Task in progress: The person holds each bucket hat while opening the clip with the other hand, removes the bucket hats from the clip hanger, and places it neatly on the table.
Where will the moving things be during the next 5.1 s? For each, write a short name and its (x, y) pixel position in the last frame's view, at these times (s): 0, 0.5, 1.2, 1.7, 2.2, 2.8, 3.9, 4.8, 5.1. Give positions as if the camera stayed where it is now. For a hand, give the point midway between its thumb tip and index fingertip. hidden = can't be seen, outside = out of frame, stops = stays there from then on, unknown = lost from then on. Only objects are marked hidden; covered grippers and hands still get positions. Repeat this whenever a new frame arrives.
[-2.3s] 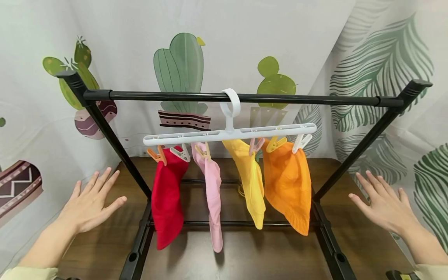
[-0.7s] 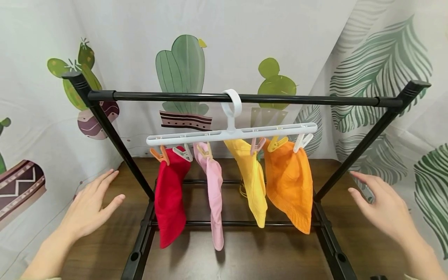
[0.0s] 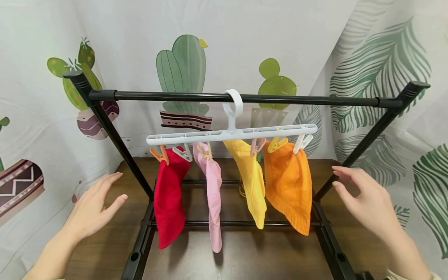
red bucket hat: (169, 196) (169, 196) (169, 196) (169, 196) (169, 196) (169, 196) (168, 210) (171, 223) (171, 225)
left hand: (125, 185) (129, 187) (141, 192) (150, 194) (158, 196) (163, 197) (162, 206) (168, 211) (168, 211)
right hand: (337, 176) (317, 177) (288, 172) (253, 171) (213, 173) (177, 174) (170, 167) stops

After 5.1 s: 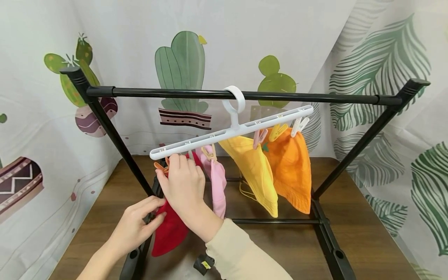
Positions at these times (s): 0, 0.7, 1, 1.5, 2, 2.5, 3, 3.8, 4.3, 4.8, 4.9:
red bucket hat: (171, 222) (172, 222) (168, 223) (159, 221) (143, 218) (120, 218) (94, 223) (83, 205) (95, 183) (109, 175) (112, 175)
left hand: (167, 209) (168, 211) (165, 209) (156, 204) (133, 203) (100, 204) (70, 202) (59, 185) (74, 166) (92, 158) (96, 160)

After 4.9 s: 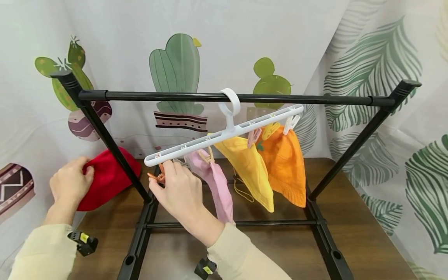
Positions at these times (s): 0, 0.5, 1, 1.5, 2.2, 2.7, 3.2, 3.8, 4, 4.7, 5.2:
red bucket hat: (106, 179) (125, 177) (135, 175) (130, 175) (123, 179) stops
left hand: (89, 164) (115, 173) (123, 189) (124, 194) (128, 197) (129, 199) (130, 200) (122, 194) (122, 193) (126, 191) (129, 189)
right hand: (160, 175) (160, 173) (159, 173) (159, 174) (158, 173) (157, 172) (157, 170) (155, 165) (155, 164) (155, 161) (160, 159)

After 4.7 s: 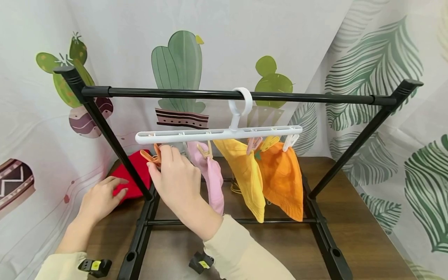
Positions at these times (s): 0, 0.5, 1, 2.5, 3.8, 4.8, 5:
pink bucket hat: (214, 180) (214, 180) (214, 180) (214, 180) (206, 188) (201, 191) (202, 191)
left hand: (127, 188) (130, 187) (132, 189) (184, 189) (196, 196) (185, 199) (185, 199)
right hand: (157, 158) (162, 157) (178, 155) (212, 142) (206, 137) (201, 141) (203, 140)

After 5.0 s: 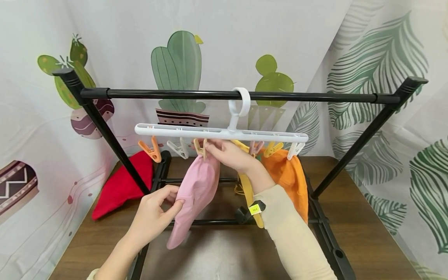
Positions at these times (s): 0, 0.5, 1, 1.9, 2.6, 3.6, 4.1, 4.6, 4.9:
pink bucket hat: (197, 194) (195, 198) (188, 210) (167, 211) (131, 213) (89, 224) (84, 227) (82, 231) (82, 234)
left hand: (184, 199) (181, 199) (176, 201) (144, 197) (99, 198) (41, 212) (24, 221) (23, 229) (24, 234)

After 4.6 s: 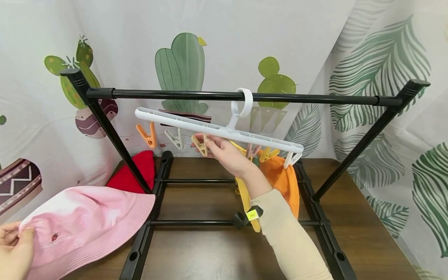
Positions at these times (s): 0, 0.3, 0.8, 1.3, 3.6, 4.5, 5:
pink bucket hat: (85, 229) (85, 232) (85, 238) (85, 243) (93, 243) stops
right hand: (200, 140) (199, 140) (200, 140) (200, 140) (201, 142) (202, 143) (206, 147)

